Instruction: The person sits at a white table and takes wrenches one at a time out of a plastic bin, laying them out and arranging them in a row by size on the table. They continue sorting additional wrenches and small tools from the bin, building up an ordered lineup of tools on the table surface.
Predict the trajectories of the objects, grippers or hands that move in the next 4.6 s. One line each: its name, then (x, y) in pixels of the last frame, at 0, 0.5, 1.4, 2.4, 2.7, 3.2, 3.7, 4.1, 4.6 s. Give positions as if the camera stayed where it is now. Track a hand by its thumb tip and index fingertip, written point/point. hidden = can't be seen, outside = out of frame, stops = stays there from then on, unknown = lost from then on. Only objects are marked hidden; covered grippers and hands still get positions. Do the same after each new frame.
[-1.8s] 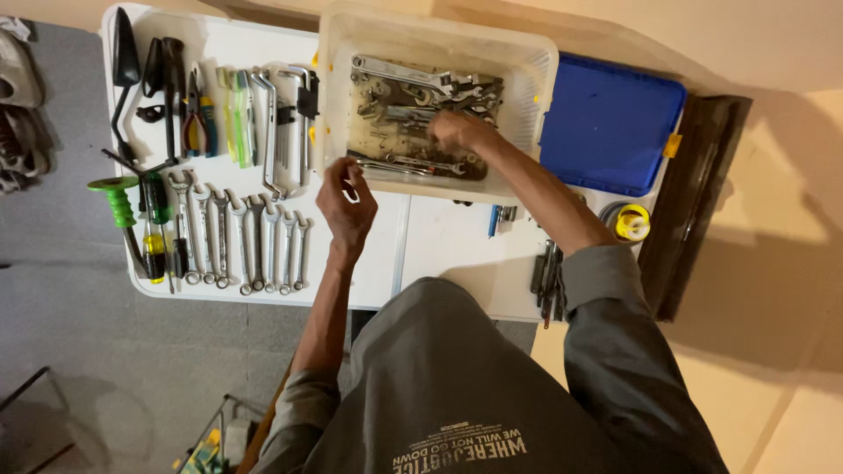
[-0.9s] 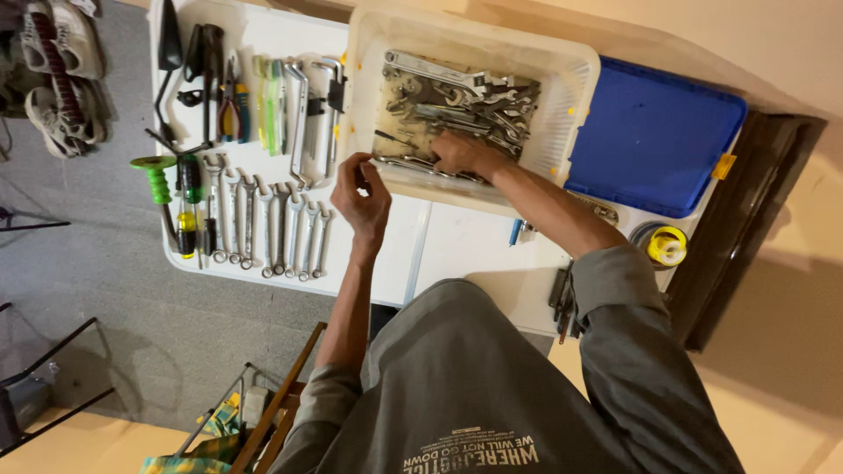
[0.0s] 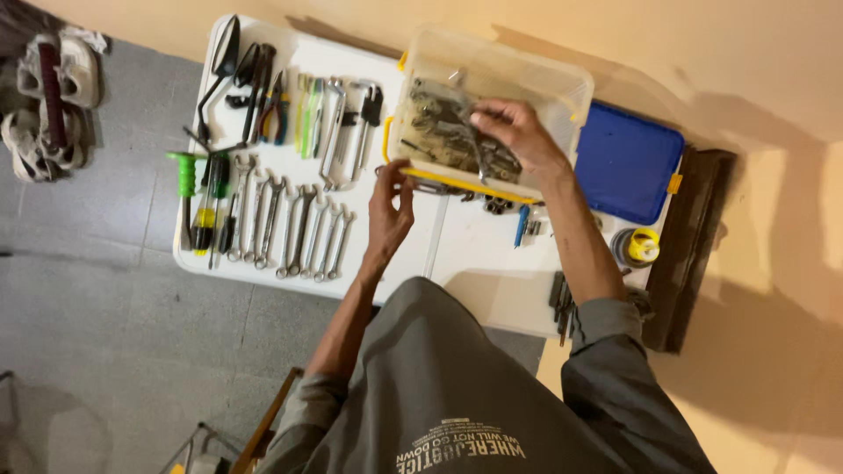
dark steel combination wrench: (472, 134) (360, 255) (353, 255) (353, 246) stops
silver combination wrench: (340, 244) (340, 244) (340, 244) (340, 244) (340, 244) (340, 244) (349, 251) (355, 257) (354, 256)
left hand: (411, 176)/(407, 156) (347, 270)/(343, 261) (347, 277)/(335, 270) (345, 278)/(330, 266) (345, 278)/(330, 266) (342, 282)/(332, 267) (338, 276)/(329, 264) (340, 274)/(327, 263) (351, 277)/(331, 264)
right hand: (471, 121)/(465, 120) (369, 253)/(359, 248) (363, 243)/(351, 244) (362, 237)/(353, 217) (358, 235)/(354, 222) (359, 231)/(353, 225) (352, 226)/(338, 222) (359, 227)/(344, 221) (364, 250)/(347, 228)

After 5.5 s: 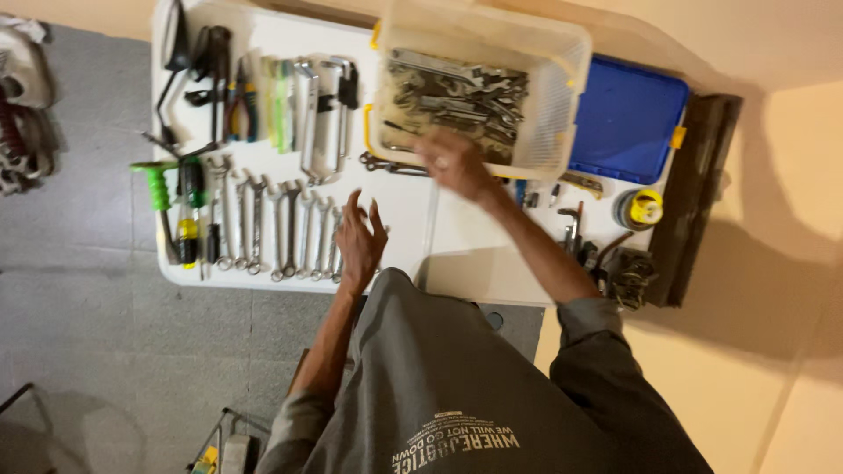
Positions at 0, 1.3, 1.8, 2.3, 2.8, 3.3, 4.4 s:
silver combination wrench: hidden (435, 141) (453, 130) (360, 255) (365, 242) (361, 237) hidden
left hand: (374, 207)/(358, 192) (417, 93)/(423, 76) (422, 162)/(418, 136) (350, 285)/(343, 276) (349, 281)/(344, 272) (347, 280)/(339, 270) (423, 115)/(424, 101)
right hand: (421, 153)/(413, 144) (444, 135)/(443, 132) (487, 123)/(471, 120) (369, 235)/(357, 241) (366, 227)/(354, 216) (368, 224)/(358, 213) (448, 133)/(440, 117)

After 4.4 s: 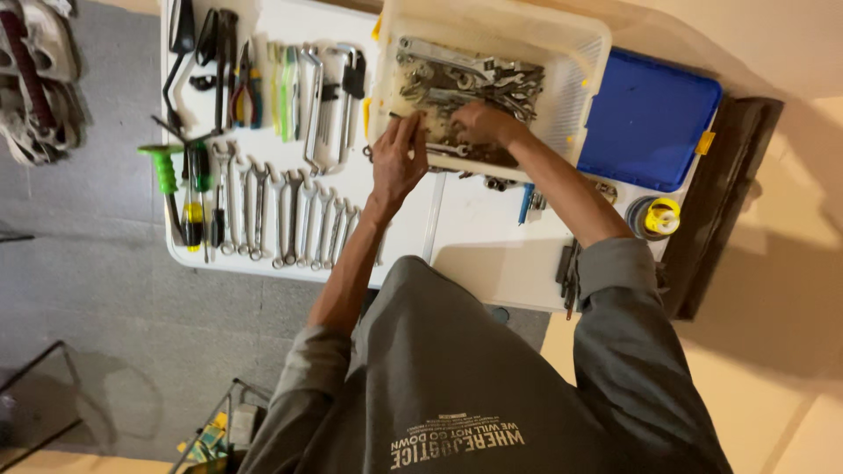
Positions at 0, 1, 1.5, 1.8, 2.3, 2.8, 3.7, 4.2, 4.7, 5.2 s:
slim silver combination wrench: (445, 149) (440, 127) (450, 144) (397, 213) (361, 266) (364, 260) stops
left hand: (421, 127)/(421, 113) (418, 115)/(419, 107) (413, 182)/(401, 144) (362, 251)/(352, 234) (347, 299)/(339, 294) (343, 294)/(339, 292) (340, 285)/(339, 286) (398, 170)/(397, 169) (404, 117)/(403, 118) (406, 121)/(404, 121)
right hand: (456, 136)/(450, 119) (461, 125)/(460, 124) (484, 153)/(470, 138) (417, 219)/(398, 203) (364, 258)/(349, 249) (369, 253)/(356, 244) (370, 236)/(365, 231) (467, 144)/(464, 133) (443, 160)/(438, 149) (450, 165)/(448, 160)

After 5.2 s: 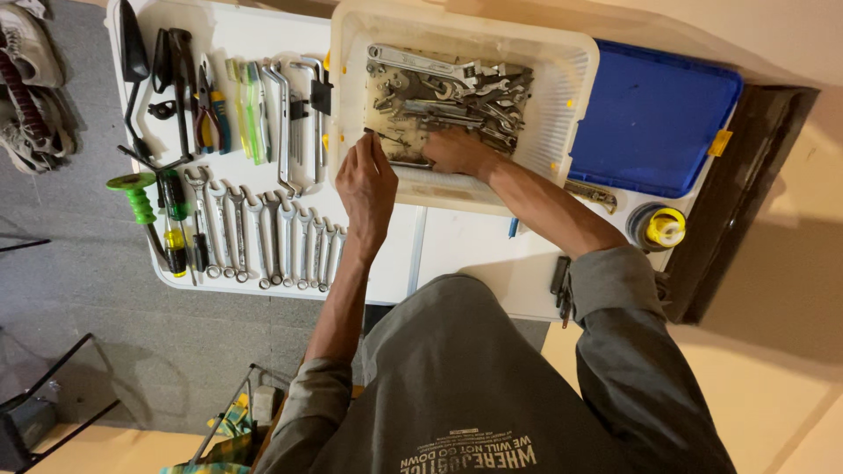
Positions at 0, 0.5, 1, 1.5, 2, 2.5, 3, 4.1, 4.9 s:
short silver combination wrench: (411, 163) (415, 154) (411, 217) (330, 318) (352, 278) (357, 273) (351, 285) (360, 295) (342, 290)
tiny silver wrench: (368, 265) (368, 265) (368, 265) (368, 265) (368, 265) (368, 265) (368, 265) (373, 257) (357, 290)
left hand: (375, 139)/(374, 138) (377, 144)/(377, 144) (376, 261)/(353, 235) (326, 335)/(315, 325) (339, 303)/(336, 295) (339, 304)/(335, 294) (338, 312)/(335, 302) (352, 315)/(349, 311) (344, 317)/(340, 314)
right hand: (441, 166)/(439, 159) (428, 153)/(428, 150) (448, 209)/(449, 205) (350, 297)/(348, 297) (359, 255)/(363, 254) (372, 244)/(378, 241) (370, 267)/(367, 258) (388, 247)/(375, 245) (351, 270)/(347, 270)

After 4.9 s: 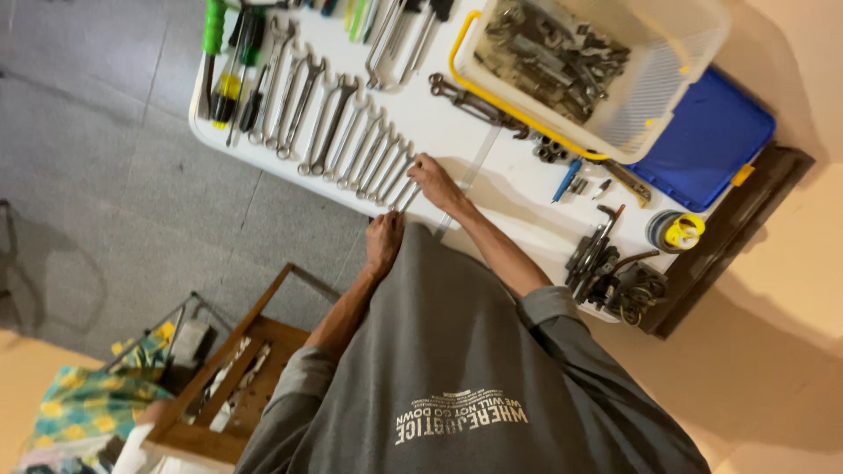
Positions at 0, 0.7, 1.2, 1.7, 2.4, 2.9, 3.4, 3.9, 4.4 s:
flat gray metal bar: hidden hidden hidden outside (640, 235) (634, 217) (657, 205) (652, 206) (646, 208)
left hand: (403, 213)/(397, 210) (523, 77)/(525, 71) outside (584, 5)/outside (674, 227)/(669, 215) (626, 216)/(637, 205) (622, 156)/(635, 150) (594, 4)/outside outside
right hand: (414, 175)/(411, 174) (589, 55)/(588, 46) (534, 34)/(538, 30) (597, 23)/(608, 5) (639, 253)/(668, 250) (631, 238)/(644, 238) (650, 221)/(661, 219) (683, 143)/(693, 132) (555, 76)/(554, 73)

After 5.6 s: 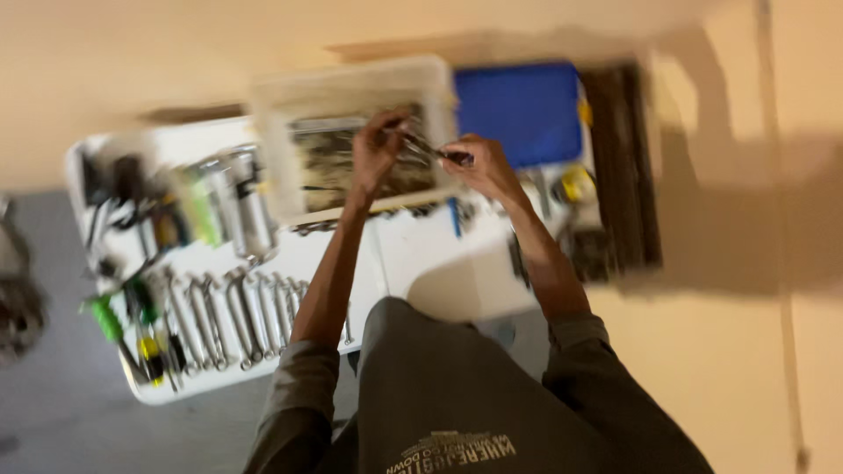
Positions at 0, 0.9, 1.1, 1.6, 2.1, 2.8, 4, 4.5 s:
small dark metal tool: (440, 151) (583, 195) (554, 196) stops
thin metal rod tool: hidden hidden hidden hidden hidden (356, 136) (524, 211) (539, 201)
left hand: (403, 124)/(406, 109) (505, 193)/(513, 189) (486, 186)/(493, 180) (319, 144)/(323, 134) (309, 139)/(311, 127) (313, 143)/(314, 125) (541, 206)/(536, 189) (537, 206)/(540, 188)
right hand: (441, 162)/(445, 147) (559, 205)/(567, 198) (559, 204)/(566, 198) (443, 132)/(439, 120) (368, 166)/(384, 157) (369, 158)/(375, 151) (517, 227)/(512, 227) (517, 212)/(519, 219)

